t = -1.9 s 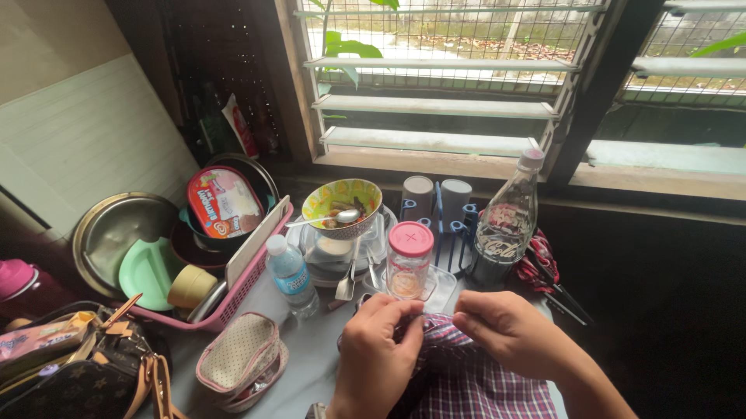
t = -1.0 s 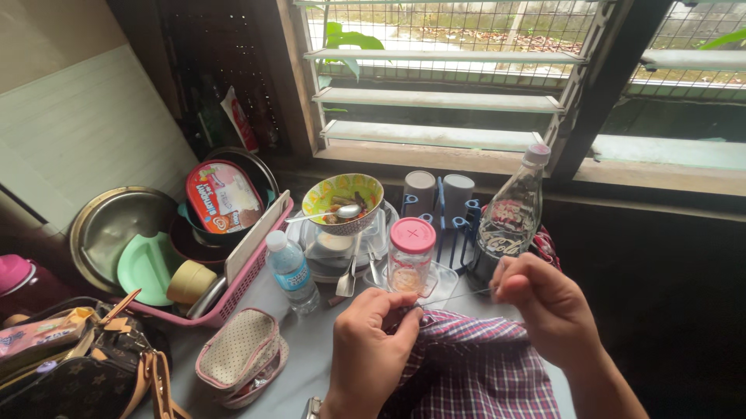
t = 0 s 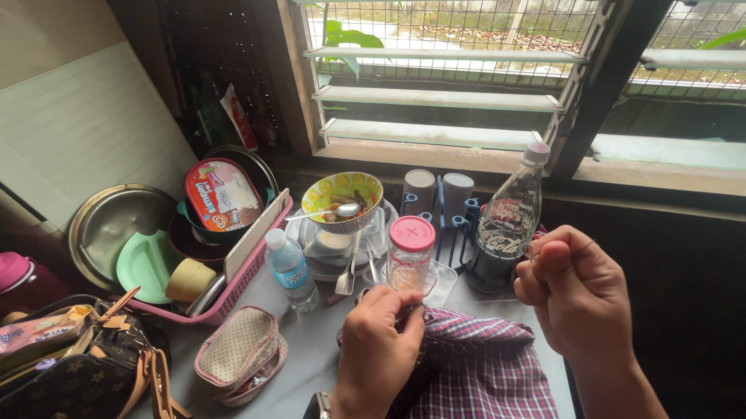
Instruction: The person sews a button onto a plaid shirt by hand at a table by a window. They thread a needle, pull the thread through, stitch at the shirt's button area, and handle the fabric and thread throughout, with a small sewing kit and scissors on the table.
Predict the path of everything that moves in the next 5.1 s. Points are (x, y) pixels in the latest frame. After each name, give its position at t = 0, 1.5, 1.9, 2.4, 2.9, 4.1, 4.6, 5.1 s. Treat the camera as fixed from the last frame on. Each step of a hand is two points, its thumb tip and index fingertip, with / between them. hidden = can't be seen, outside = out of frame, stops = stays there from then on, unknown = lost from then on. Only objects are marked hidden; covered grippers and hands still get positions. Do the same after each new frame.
purple plaid shirt: (469, 368) (466, 378) (471, 383) (472, 384) (482, 378) (440, 378) (417, 380) (423, 389)
sewing needle with thread: (536, 250) (446, 312) (455, 317) (470, 275) (480, 293) hidden hidden hidden
left hand: (420, 311)/(418, 297) (435, 323)/(428, 314) (450, 334)/(444, 322) (452, 348)/(465, 334) (444, 390)/(453, 339) (422, 366)/(422, 306) (402, 376)/(404, 318) (404, 359)/(407, 318)
right hand: (558, 247)/(535, 261) (451, 300)/(456, 319) (460, 300)/(459, 323) (504, 264)/(477, 278) (486, 297)/(484, 304) (480, 379)/(492, 377) (470, 406)/(460, 377) (492, 407)/(484, 392)

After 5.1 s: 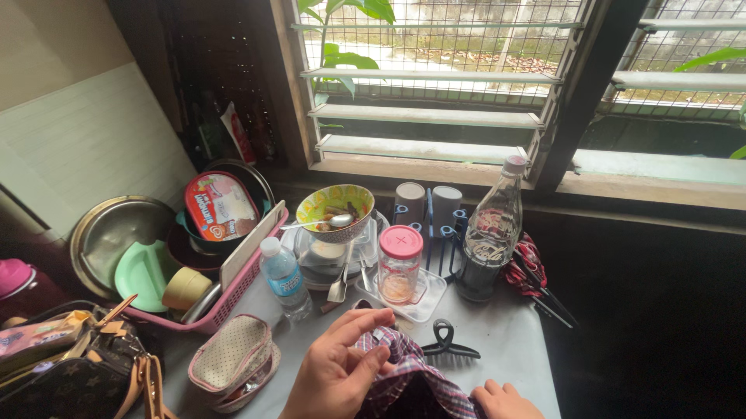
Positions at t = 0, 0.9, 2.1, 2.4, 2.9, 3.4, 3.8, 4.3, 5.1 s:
purple plaid shirt: (406, 382) (418, 418) (404, 416) (406, 413) (407, 410) (399, 396) stops
mint green scissors: hidden (525, 349) (473, 365) (471, 363) (470, 364) (479, 350) (494, 389) stops
sewing needle with thread: hidden (405, 369) (409, 326) (411, 324) (410, 319) (400, 308) (402, 303) (408, 307) (396, 283)
left hand: (387, 350)/(391, 313) (386, 371)/(397, 318) (409, 337)/(414, 307) (410, 334)/(417, 305) (411, 326)/(418, 300) (399, 315)/(402, 288) (398, 312)/(401, 279) (405, 320)/(413, 284) (382, 315)/(396, 313)
right hand: (481, 412)/(474, 397) (537, 345)/(520, 337) (502, 377)/(468, 362) (500, 376)/(465, 361) (499, 375)/(465, 363) (504, 374)/(474, 347) (498, 384)/(504, 386) (429, 290)/(408, 263) (401, 275)/(404, 280)

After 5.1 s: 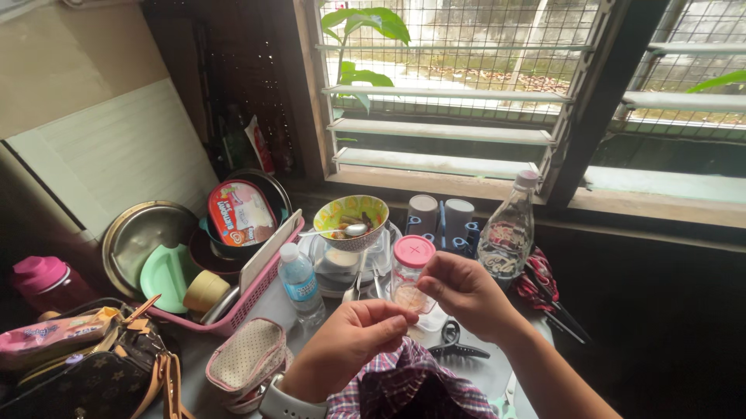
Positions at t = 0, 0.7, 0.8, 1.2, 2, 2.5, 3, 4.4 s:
sewing needle with thread: (416, 291) (410, 310) (406, 312) (412, 311) (439, 283) (438, 288) (438, 298) (426, 304)
left hand: (402, 321)/(416, 320) (386, 302)/(401, 297) (384, 301)/(397, 297) (408, 308)/(413, 297) (417, 288)/(429, 284) (426, 275)/(432, 265) (430, 305)/(437, 303) (419, 304)/(423, 294)
right hand: (421, 283)/(424, 288) (417, 316)/(412, 314) (411, 320)/(406, 319) (417, 320)/(412, 319) (443, 284)/(443, 291) (441, 293)/(443, 299) (442, 294)/(441, 298) (431, 312)/(429, 313)

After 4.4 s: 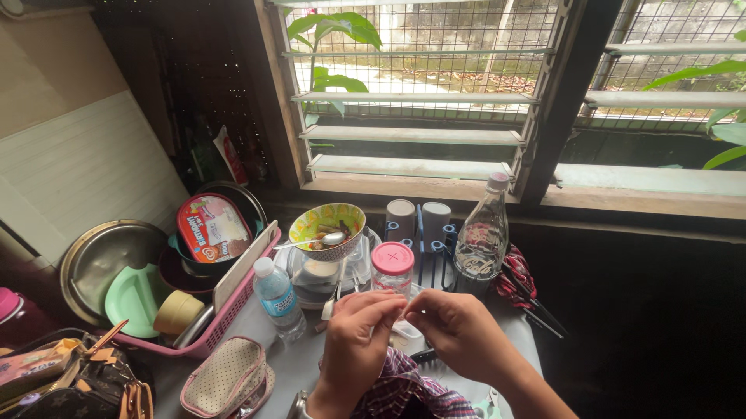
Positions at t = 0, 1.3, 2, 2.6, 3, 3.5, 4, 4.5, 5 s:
sewing needle with thread: (404, 312) (414, 319) (422, 299) (398, 319) (395, 321) (413, 319) stops
left hand: (398, 312)/(402, 302) (419, 326)/(407, 326) (405, 324)/(415, 327) (377, 302)/(393, 299) (387, 305)/(398, 300) (410, 329)/(410, 324) (415, 332)/(405, 331) stops
right hand: (411, 320)/(409, 321) (415, 315)/(415, 318) (429, 296)/(429, 301) (401, 327)/(393, 323) (399, 332)/(397, 329) (417, 318)/(420, 319) stops

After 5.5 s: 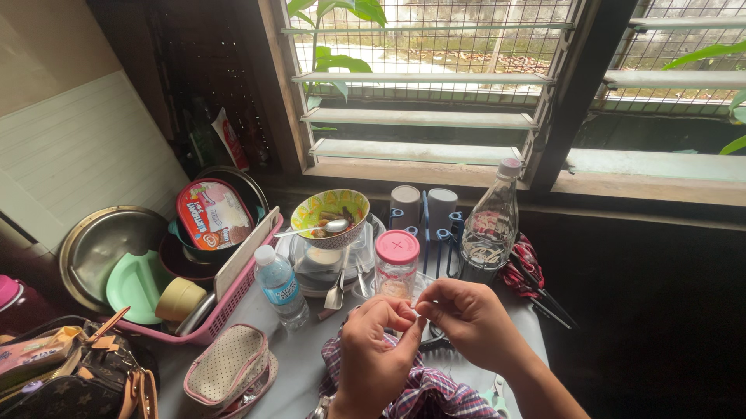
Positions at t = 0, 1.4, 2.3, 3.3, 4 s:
purple plaid shirt: (425, 393) (425, 393) (425, 393) (425, 393) outside
sewing needle with thread: (416, 312) (444, 298) (512, 290) (526, 303) (433, 333)
left hand: (420, 321)/(405, 329) (363, 295)/(354, 304) (301, 304)/(289, 313) (366, 362)/(362, 329) (319, 352)/(320, 372)
right hand: (422, 311)/(422, 312) (451, 302)/(446, 305) (537, 295)/(528, 288) (560, 274)/(546, 283) (440, 332)/(434, 340)

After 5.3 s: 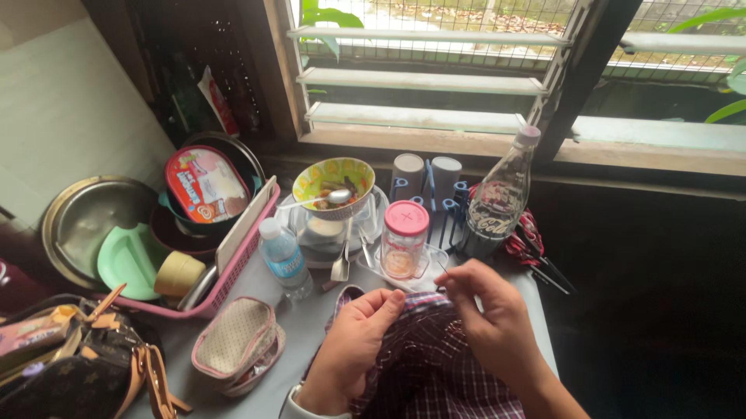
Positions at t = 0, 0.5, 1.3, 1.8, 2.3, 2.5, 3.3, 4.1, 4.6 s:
purple plaid shirt: (425, 361) (447, 362) (399, 412) outside outside (413, 418) (407, 401) (404, 388) (401, 383)
sewing needle with thread: (443, 270) (504, 270) (528, 358) (541, 408) outside outside (426, 331) (461, 320) (464, 312)
small dark blue button: hidden hidden hidden outside outside outside (422, 332) (464, 342) (464, 342)
left hand: (400, 294)/(414, 305) (403, 332)/(413, 332) (274, 310)/(279, 309) (453, 365)/(457, 366) (446, 361)/(452, 369) (438, 364)/(447, 366) (408, 328)/(422, 330) (402, 332)/(411, 329) (405, 333)/(410, 330)
right hand: (448, 286)/(441, 288) (523, 274)/(510, 270) outside (550, 405)/(540, 409) outside outside (432, 344)/(429, 336) (466, 324)/(468, 328) (472, 311)/(468, 316)

